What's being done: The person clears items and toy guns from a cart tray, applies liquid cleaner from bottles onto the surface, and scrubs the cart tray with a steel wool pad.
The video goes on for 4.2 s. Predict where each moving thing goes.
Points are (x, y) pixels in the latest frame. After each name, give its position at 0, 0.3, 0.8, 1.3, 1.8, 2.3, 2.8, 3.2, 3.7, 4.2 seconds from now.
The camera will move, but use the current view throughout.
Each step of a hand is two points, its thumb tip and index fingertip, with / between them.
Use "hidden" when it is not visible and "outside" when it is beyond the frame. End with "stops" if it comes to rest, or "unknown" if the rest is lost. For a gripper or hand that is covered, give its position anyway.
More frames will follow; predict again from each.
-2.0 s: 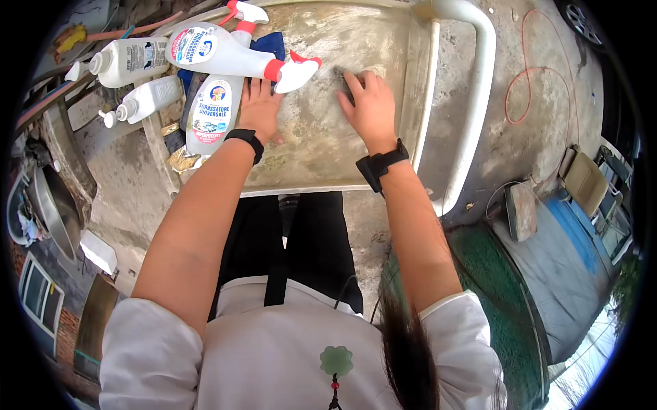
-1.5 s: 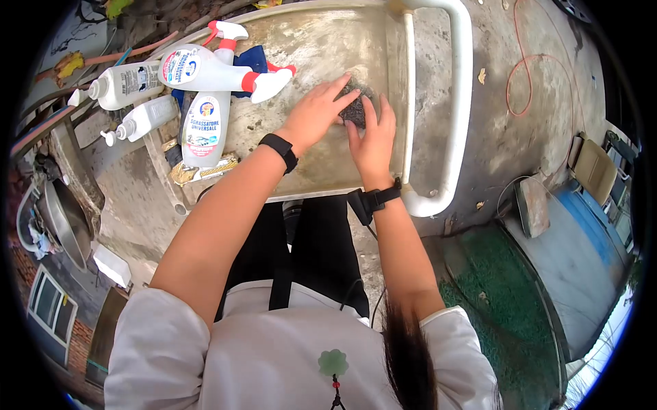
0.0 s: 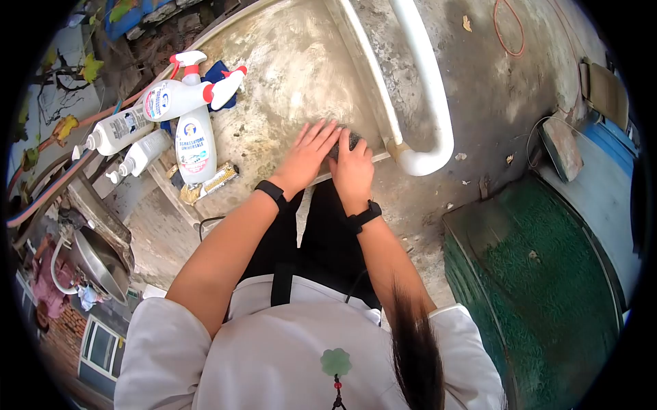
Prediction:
gray steel wool pad: (346, 145) (347, 135) (347, 129) (311, 145) (290, 160) (343, 129) (348, 115) (347, 94) (322, 48) (307, 19)
left hand: (325, 158)/(341, 130) (268, 179)/(284, 128) (268, 179)/(285, 128) (264, 168)/(284, 125) (263, 163)/(283, 126) (267, 177)/(282, 125) (266, 179)/(281, 124) (254, 166)/(280, 124) (264, 174)/(280, 123) (251, 164)/(279, 125)
right hand: (337, 159)/(346, 129) (356, 152)/(357, 130) (349, 148)/(359, 130) (316, 161)/(323, 145) (298, 177)/(300, 157) (353, 148)/(357, 130) (364, 130)/(366, 116) (356, 111)/(360, 98) (335, 63)/(336, 56) (318, 32)/(322, 24)

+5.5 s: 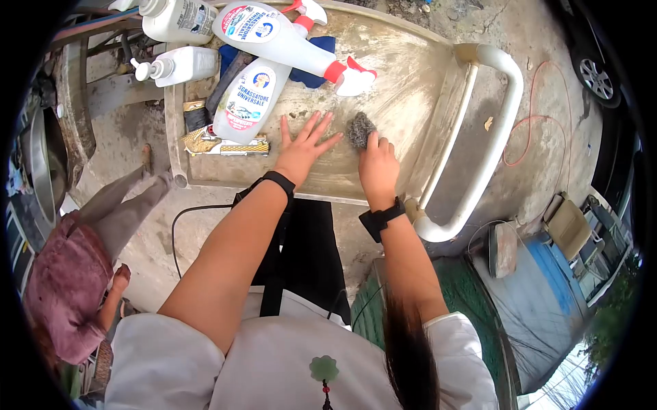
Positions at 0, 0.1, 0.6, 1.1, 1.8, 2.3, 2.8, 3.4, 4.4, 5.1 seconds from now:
gray steel wool pad: (360, 130) (385, 110) (336, 125) (375, 101) (317, 134) (334, 107) (379, 65) (390, 58) (354, 135) (284, 140)
left hand: (297, 153)/(341, 134) (294, 153)/(332, 127) (277, 151)/(287, 119) (279, 147)/(289, 117) (280, 171)/(288, 119) (280, 171)/(290, 120) (276, 157)/(291, 119) unknown
right hand: (361, 151)/(375, 133) (378, 128)/(400, 113) (351, 144)/(346, 118) (371, 115)/(394, 94) (310, 150)/(307, 126) (328, 109)/(340, 92) (373, 75)/(381, 58) (385, 66)/(397, 54) (349, 146)/(360, 124) (281, 157)/(283, 129)

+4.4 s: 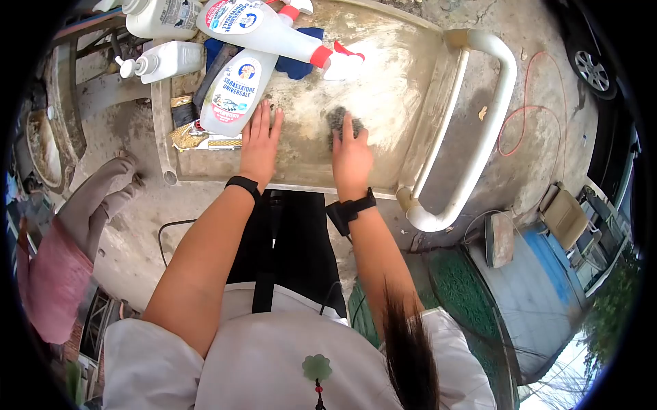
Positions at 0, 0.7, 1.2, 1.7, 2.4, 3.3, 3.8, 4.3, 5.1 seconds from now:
gray steel wool pad: (343, 124) (271, 132) (293, 145) (302, 156) (301, 170) (290, 168) (289, 170) (299, 171) (345, 172)
left hand: (264, 147)/(280, 108) (250, 150)/(255, 121) (245, 152)/(257, 121) (245, 150)/(259, 119) (244, 150)/(261, 119) (246, 149)/(261, 118) (246, 150)/(261, 120) (247, 148)/(261, 119) (239, 155)/(255, 128)
right hand: (338, 136)/(349, 113) (269, 149)/(270, 120) (289, 158)/(287, 132) (304, 170)/(295, 151) (308, 178)/(295, 171) (297, 173)/(289, 165) (300, 173)/(289, 164) (312, 173)/(301, 165) (343, 183)/(350, 164)

